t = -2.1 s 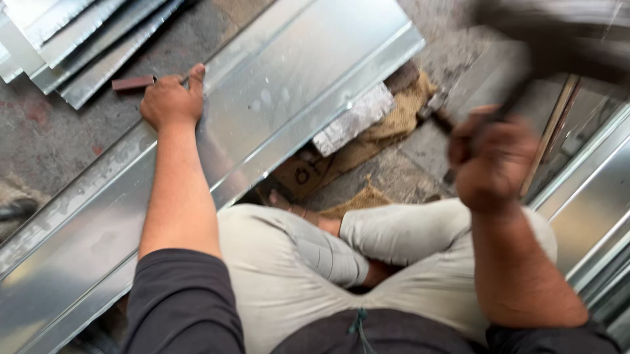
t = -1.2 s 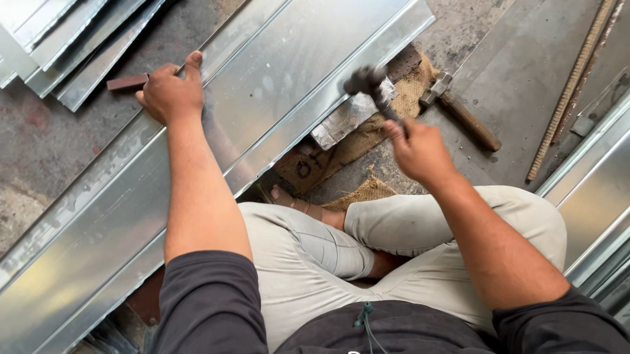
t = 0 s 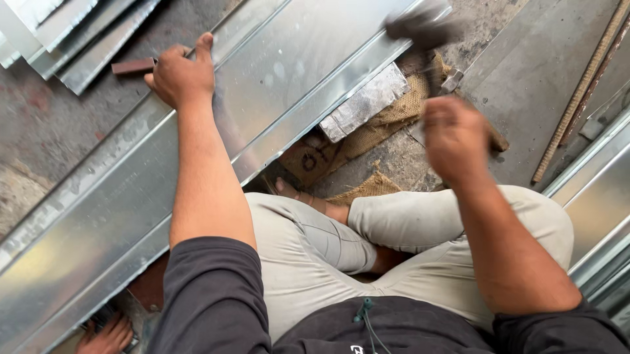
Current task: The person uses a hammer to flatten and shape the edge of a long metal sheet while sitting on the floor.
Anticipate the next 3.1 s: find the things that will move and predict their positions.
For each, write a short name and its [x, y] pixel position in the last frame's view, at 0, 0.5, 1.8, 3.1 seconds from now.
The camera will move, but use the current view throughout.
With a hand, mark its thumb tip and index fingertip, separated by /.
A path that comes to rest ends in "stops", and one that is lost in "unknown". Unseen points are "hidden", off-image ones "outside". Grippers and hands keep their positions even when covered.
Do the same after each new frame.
long galvanized metal sheet: [192, 148] [201, 146] [209, 147] [209, 143]
dark metal-handled hammer: [431, 69] [409, 87] [569, 153] [384, 110]
left hand: [212, 37]/[199, 71] [213, 26]/[198, 55] [215, 27]/[202, 44] [217, 20]/[204, 37]
right hand: [433, 105]/[425, 124] [420, 110]/[420, 128] [534, 171]/[499, 155] [404, 130]/[413, 136]

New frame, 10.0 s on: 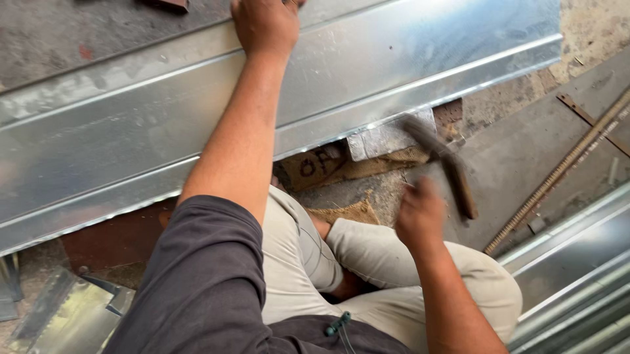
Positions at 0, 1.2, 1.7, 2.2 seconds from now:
dark metal-handled hammer: [431, 162] [455, 144] [427, 142] [402, 148]
right hand: [403, 184]/[408, 182] [444, 166]/[447, 164] [426, 163]/[423, 161] [401, 169]/[407, 168]

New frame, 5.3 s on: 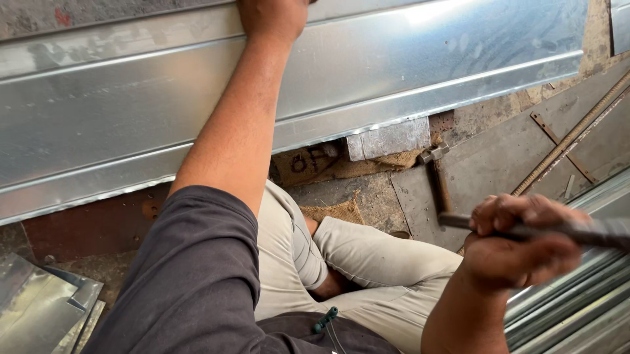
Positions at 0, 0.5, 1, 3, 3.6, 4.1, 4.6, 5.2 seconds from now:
long galvanized metal sheet: hidden hidden hidden [255, 78] [273, 75] [293, 76] [301, 76] [304, 79]
dark metal-handled hammer: [581, 234] [563, 214] [520, 174] [396, 156] [398, 155] [423, 167] [516, 252] [480, 226]
right hand: [534, 235]/[510, 216] [541, 220]/[508, 208] [483, 207]/[456, 198] [413, 179]/[407, 183] [403, 175]/[398, 184] [416, 192]/[411, 191] [466, 224]/[456, 215] [442, 208]/[430, 206]

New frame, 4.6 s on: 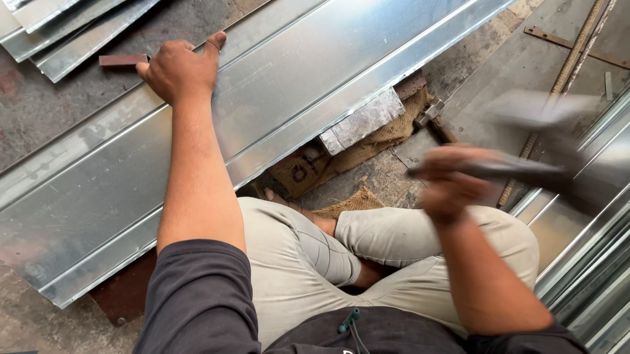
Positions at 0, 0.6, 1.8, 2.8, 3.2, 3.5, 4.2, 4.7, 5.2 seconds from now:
long galvanized metal sheet: [261, 100] [265, 102] [269, 100] [275, 97] [279, 98] [278, 96] [281, 98] stops
dark metal-handled hammer: [517, 169] [473, 157] [372, 138] [560, 203] [531, 113] [418, 148] [372, 137] [369, 146] [388, 156]
left hand: [224, 36]/[197, 68] [231, 37]/[203, 70] [238, 35]/[212, 66] [234, 34]/[221, 50] [232, 33]/[224, 53] [235, 31]/[228, 52] [236, 28]/[231, 53] [244, 27]/[236, 50] [243, 25]/[236, 47]
right hand: [451, 163]/[440, 159] [423, 158]/[416, 160] [393, 157]/[393, 161] [498, 199]/[479, 178] [478, 158]/[465, 151] [399, 173]/[400, 169] [383, 162]/[390, 166] [391, 167]/[393, 168] [387, 174]/[391, 177]

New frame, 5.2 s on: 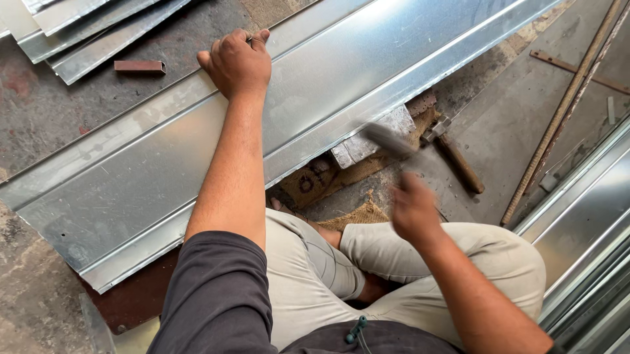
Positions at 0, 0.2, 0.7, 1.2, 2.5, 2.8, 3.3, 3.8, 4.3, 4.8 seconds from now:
dark metal-handled hammer: [399, 165] [412, 134] [376, 155] [384, 148] [393, 130] [589, 183] [571, 158] [553, 86] [456, 113] [415, 131]
left hand: [263, 31]/[255, 53] [263, 30]/[254, 50] [268, 32]/[257, 48] [217, 64]/[190, 92] [230, 46]/[204, 79] [234, 43]/[209, 80] [234, 41]/[212, 75] [239, 39]/[216, 74] [243, 43]/[218, 64] [244, 39]/[222, 61]
right hand: [397, 183]/[400, 186] [412, 173]/[416, 173] [382, 180]/[391, 181] [388, 174]/[395, 182] [405, 153]/[408, 145] [564, 190]/[550, 176] [530, 163]/[517, 152] [494, 136]/[480, 137] [445, 142]/[441, 154] [421, 150]/[419, 151]

